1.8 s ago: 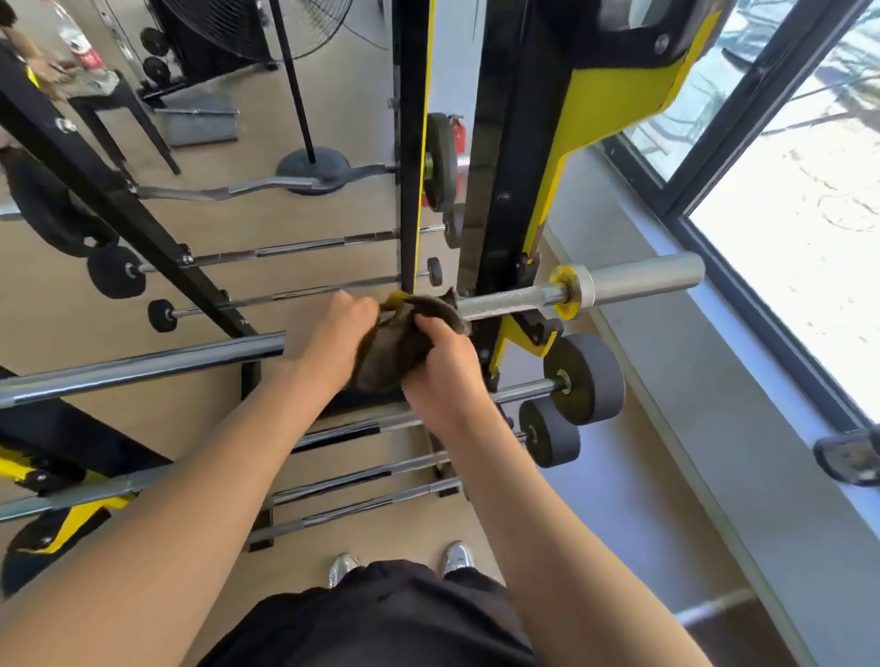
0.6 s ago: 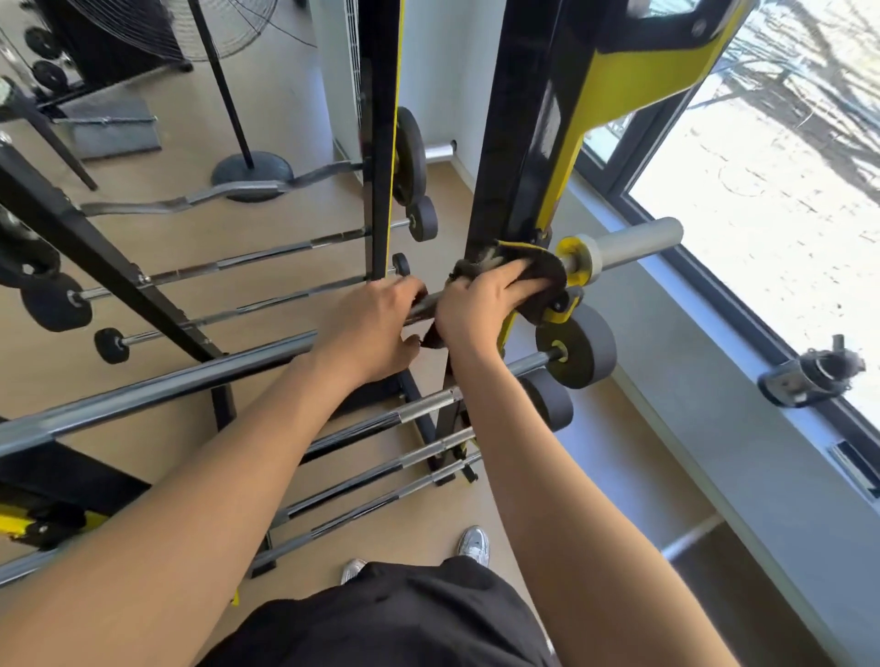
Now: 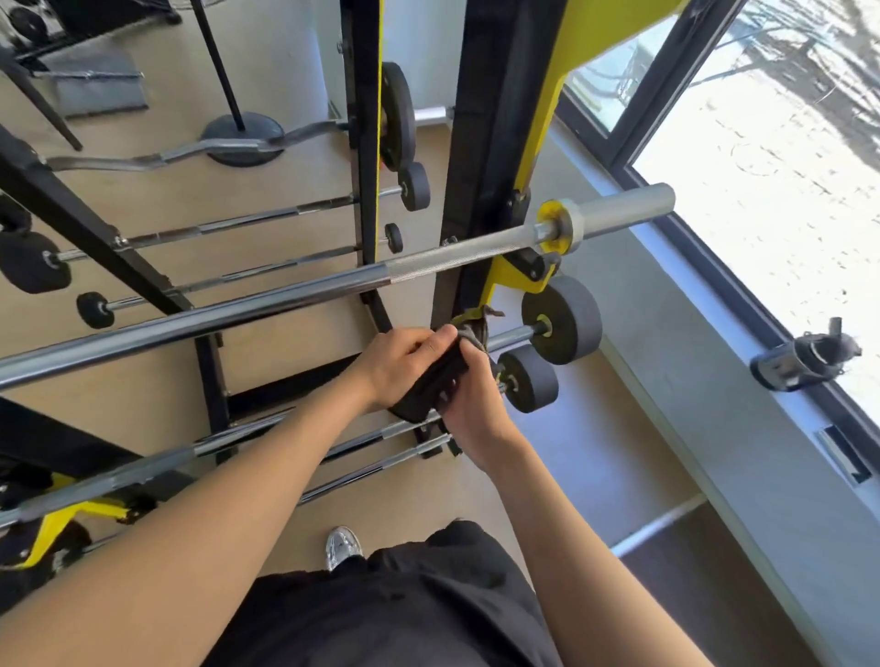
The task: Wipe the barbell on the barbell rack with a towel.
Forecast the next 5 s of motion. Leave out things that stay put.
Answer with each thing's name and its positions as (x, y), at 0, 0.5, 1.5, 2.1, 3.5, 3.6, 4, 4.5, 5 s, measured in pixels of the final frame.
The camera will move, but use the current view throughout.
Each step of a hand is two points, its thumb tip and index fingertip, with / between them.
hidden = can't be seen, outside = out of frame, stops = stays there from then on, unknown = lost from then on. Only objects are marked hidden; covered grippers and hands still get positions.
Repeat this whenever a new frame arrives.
dark brown and yellow towel: (437, 374) (546, 358) (496, 347) (508, 333) (377, 393) (370, 398) (228, 438) (337, 410) (154, 471)
left hand: (457, 329)/(442, 366) (519, 382)/(531, 364) (476, 387)/(465, 342) (465, 385)/(461, 346) (248, 454)/(263, 459) (267, 457)/(277, 472) (218, 485)/(219, 498) (233, 444)/(240, 457) (103, 517)/(119, 525)
right hand: (459, 342)/(429, 344) (561, 339)/(536, 336) (504, 352)/(499, 339) (486, 361)/(484, 342) (393, 396)/(378, 378) (377, 394)/(377, 378) (238, 449)/(215, 431) (337, 410)/(336, 394) (138, 475)/(164, 455)

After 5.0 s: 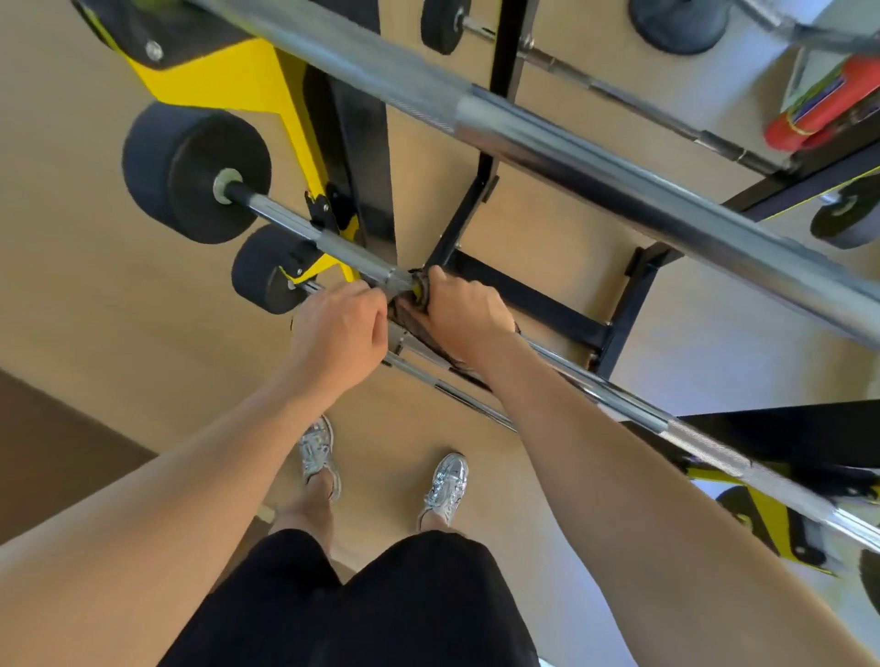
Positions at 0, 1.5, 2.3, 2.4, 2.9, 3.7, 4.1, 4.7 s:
dark brown and yellow towel: (419, 300) (241, 180) (247, 170) (251, 177) (381, 254) (346, 249) (345, 269) (361, 252)
left hand: (370, 310)/(372, 325) (164, 206)/(156, 109) (161, 198)/(156, 109) (168, 185)/(156, 105) (280, 263)/(286, 200) (281, 271)/(298, 223) stops
right hand: (409, 293)/(435, 293) (246, 212)/(259, 204) (246, 216)/(247, 188) (249, 220)/(255, 190) (377, 285)/(400, 255) (347, 274)/(345, 225) (330, 244)/(342, 249) (354, 268)/(369, 246)

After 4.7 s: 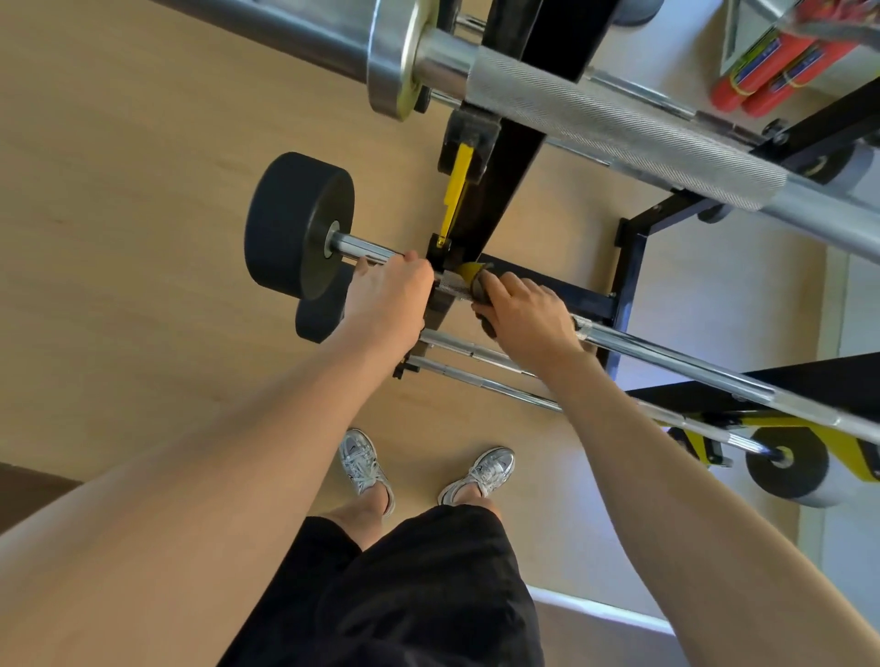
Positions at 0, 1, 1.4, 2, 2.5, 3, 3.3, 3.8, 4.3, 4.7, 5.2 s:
dark brown and yellow towel: (480, 286) (494, 312) (523, 317) (564, 357) (543, 342) (552, 328) (538, 313) (554, 337) (556, 311) (542, 317) (565, 329)
left hand: (413, 315)/(423, 272) (422, 311)/(420, 263) (469, 347)/(476, 277) (479, 355)/(478, 275) (478, 355)/(472, 273) (477, 352)/(472, 285) (471, 347)/(471, 279) (466, 351)/(476, 274) (478, 351)/(487, 276) (465, 351)/(478, 278) (464, 347)/(478, 273)
right hand: (477, 304)/(483, 279) (503, 299)/(513, 299) (513, 284)/(514, 307) (549, 325)/(571, 319) (520, 278)/(531, 314) (539, 266)/(553, 261) (549, 315)/(555, 284) (511, 321)/(535, 330) (542, 331)/(527, 286) (552, 324)/(563, 305) (586, 348)/(595, 314)

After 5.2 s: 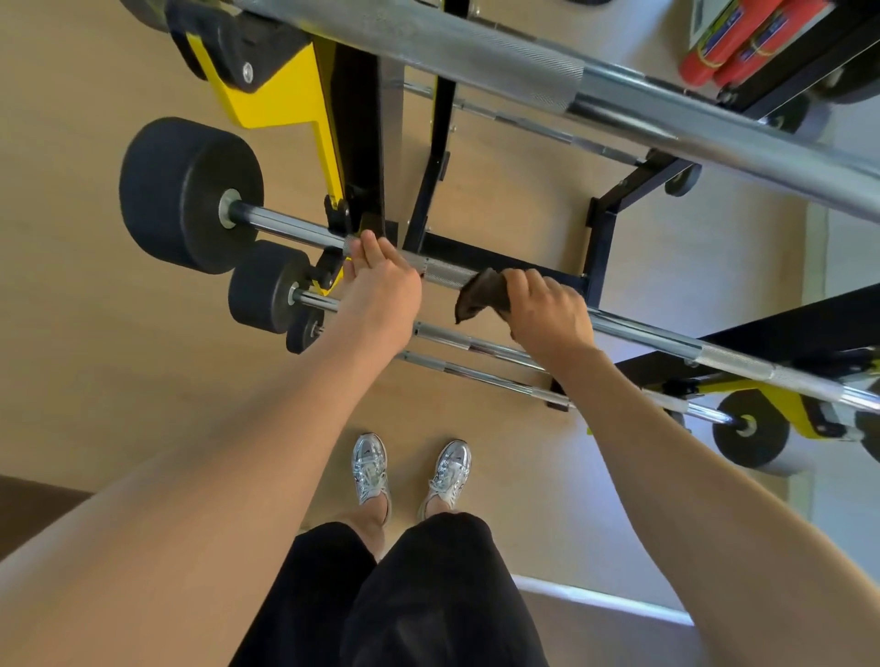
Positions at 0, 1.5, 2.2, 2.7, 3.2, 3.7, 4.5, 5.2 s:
dark brown and yellow towel: (484, 293) (668, 352) (715, 360) (721, 372) (760, 369) (750, 361) (742, 356) (762, 376)
left hand: (374, 314)/(381, 235) (652, 382)/(665, 329) (647, 397)/(661, 317) (650, 394)/(660, 318) (656, 386)/(666, 337) (651, 402)/(651, 329) (645, 402)/(650, 321) (682, 391)/(687, 346)
right hand: (507, 311)/(513, 275) (677, 373)/(677, 331) (714, 372)/(726, 353) (733, 376)/(739, 351) (774, 361)/(768, 360) (774, 383)/(772, 362) (753, 396)/(764, 353) (739, 397)/(750, 379)

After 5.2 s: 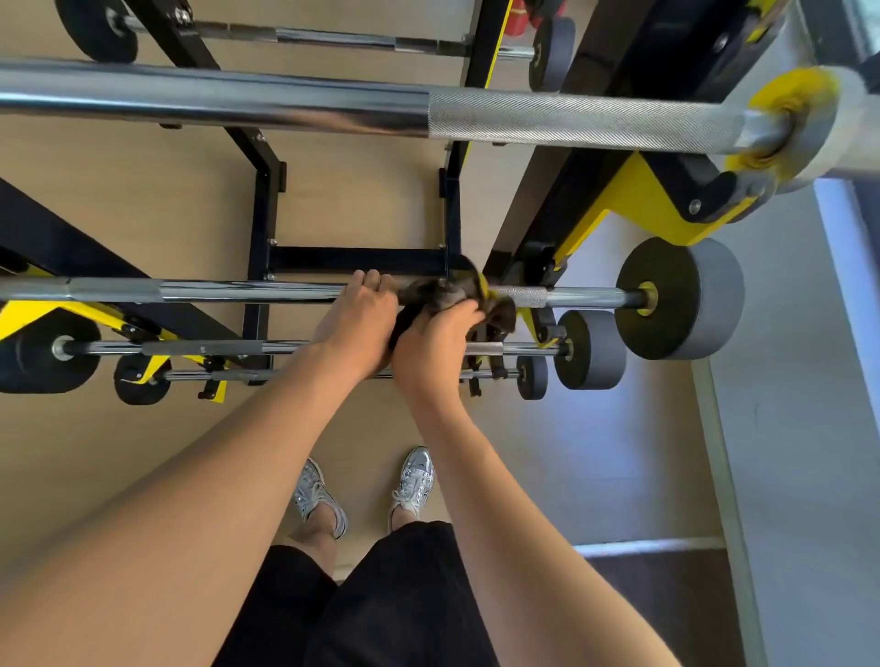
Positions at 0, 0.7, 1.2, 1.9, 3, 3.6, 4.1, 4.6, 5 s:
dark brown and yellow towel: (454, 300) (477, 316) (360, 356) (300, 416) (305, 358) (299, 369) (335, 360) (435, 364) (449, 373)
left hand: (382, 338)/(380, 291) (351, 332)/(391, 278) (394, 324)/(384, 362) (280, 406)/(278, 405) (256, 351)/(267, 349) (252, 355)/(262, 345) (283, 344)/(268, 335) (370, 362)/(379, 346) (436, 359)/(441, 341)
right hand: (428, 327)/(455, 306) (484, 320)/(487, 307) (345, 368)/(348, 348) (334, 402)/(332, 400) (300, 356)/(307, 342) (270, 357)/(266, 341) (325, 354)/(341, 342) (438, 352)/(445, 349) (461, 373)/(462, 367)

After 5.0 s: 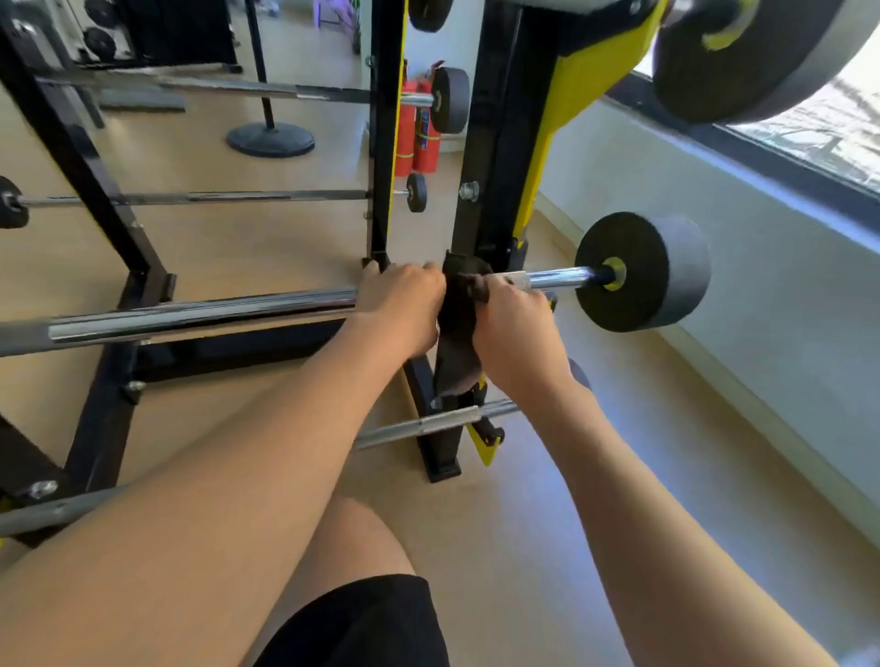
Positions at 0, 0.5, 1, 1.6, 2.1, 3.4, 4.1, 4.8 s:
dark brown and yellow towel: (461, 316) (582, 273) (562, 273) (539, 273) (400, 263) outside outside outside
left hand: (428, 317)/(430, 282) (460, 299)/(448, 291) (463, 300)/(448, 287) (466, 308)/(453, 290) (275, 333)/(268, 306) outside outside outside
right hand: (483, 301)/(479, 298) (525, 272)/(529, 264) (545, 271)/(571, 273) (543, 270)/(544, 276) (375, 297)/(380, 286) outside outside outside

